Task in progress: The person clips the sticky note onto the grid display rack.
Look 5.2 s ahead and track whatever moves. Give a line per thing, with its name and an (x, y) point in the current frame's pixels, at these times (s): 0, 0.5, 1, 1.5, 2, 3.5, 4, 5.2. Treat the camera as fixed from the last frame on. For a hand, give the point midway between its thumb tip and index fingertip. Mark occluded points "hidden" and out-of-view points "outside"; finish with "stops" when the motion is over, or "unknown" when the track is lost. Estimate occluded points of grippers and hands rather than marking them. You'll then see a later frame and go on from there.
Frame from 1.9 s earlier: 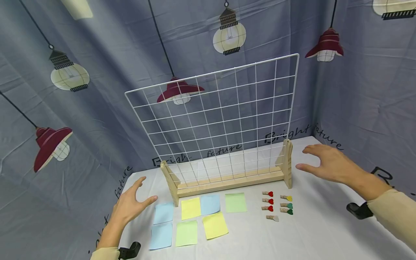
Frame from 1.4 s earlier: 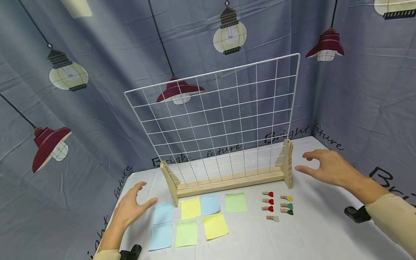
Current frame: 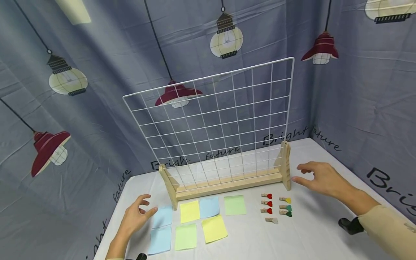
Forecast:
left hand: (158, 202) (159, 206) (159, 209) (160, 210) (160, 213) (160, 211) (157, 209) (156, 208)
right hand: (300, 175) (299, 179) (299, 184) (298, 187) (297, 188) (296, 193) (295, 195) (292, 197)

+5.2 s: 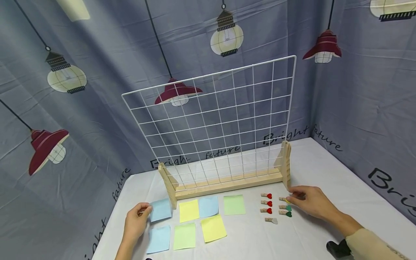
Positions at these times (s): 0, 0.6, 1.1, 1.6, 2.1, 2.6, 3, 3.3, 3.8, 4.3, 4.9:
light blue sticky note: (161, 210) (164, 207) (166, 204) (168, 203) (169, 202) (170, 201) (170, 200) (170, 200) (172, 198) (173, 198) (176, 195)
wooden clip with yellow heart: (285, 199) (285, 200) (285, 200) (285, 200) (286, 200) (288, 198) (290, 194) (288, 191) (284, 186) (279, 181) (275, 178)
left hand: (155, 207) (160, 204) (161, 202) (163, 200) (163, 200) (165, 198) (166, 198) (165, 197) (167, 196) (169, 195) (171, 193)
right hand: (292, 197) (293, 197) (293, 200) (293, 201) (294, 201) (297, 199) (299, 197) (296, 194) (290, 187) (285, 182) (282, 178)

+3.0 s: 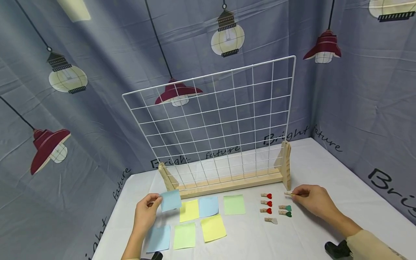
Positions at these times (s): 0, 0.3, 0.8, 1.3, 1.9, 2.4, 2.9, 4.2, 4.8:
light blue sticky note: (170, 200) (171, 200) (172, 198) (174, 197) (176, 195) (178, 193) (179, 192) (180, 190) (181, 189)
wooden clip with yellow heart: (290, 194) (288, 191) (284, 186) (278, 181) (275, 178) (273, 176) (270, 176) (265, 175) (261, 173)
left hand: (166, 198) (166, 197) (167, 195) (169, 195) (172, 193) (174, 190) (175, 189) (176, 186) (177, 185)
right hand: (298, 197) (295, 194) (290, 187) (285, 182) (282, 178) (279, 177) (277, 175) (271, 174) (268, 171)

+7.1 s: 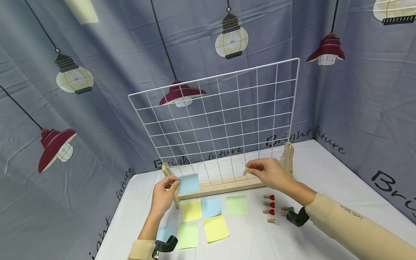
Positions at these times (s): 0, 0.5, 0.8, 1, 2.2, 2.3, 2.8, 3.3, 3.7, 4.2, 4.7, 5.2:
light blue sticky note: (188, 184) (189, 182) (189, 181) (189, 181) (189, 175) (190, 174) (189, 172) (190, 169) (191, 165) (192, 163) (192, 161) (192, 157)
wooden clip with yellow heart: (246, 170) (243, 170) (241, 169) (240, 169) (228, 158) (227, 158) (220, 157) (213, 155) (207, 154) (202, 153) (199, 151) (196, 144)
left hand: (184, 181) (184, 179) (184, 178) (184, 178) (184, 172) (185, 171) (185, 169) (185, 164) (187, 161) (188, 159) (188, 157) (187, 153)
right hand: (253, 169) (250, 169) (248, 168) (246, 168) (234, 158) (233, 157) (226, 155) (218, 153) (213, 152) (208, 151) (204, 150) (202, 144)

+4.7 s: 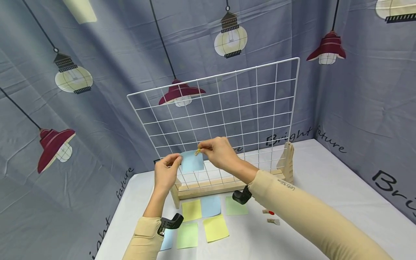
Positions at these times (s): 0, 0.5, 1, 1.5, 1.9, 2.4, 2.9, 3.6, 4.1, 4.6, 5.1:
wooden clip with yellow heart: (198, 151) (195, 145) (194, 142) stops
right hand: (204, 150) (201, 144) (199, 142) (198, 140) (200, 141) (197, 142) (195, 140) (194, 138) (195, 138) (202, 144) (211, 150)

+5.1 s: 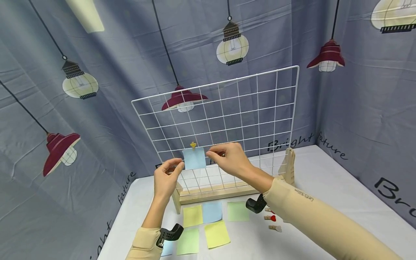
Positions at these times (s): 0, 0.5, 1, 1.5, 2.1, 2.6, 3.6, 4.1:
left hand: (188, 162) (192, 166) (195, 169) (195, 171) (191, 176) (190, 178) (187, 186) (186, 189)
right hand: (212, 154) (222, 158) (233, 161) (238, 163) (250, 166) (257, 169) (268, 175) (272, 176)

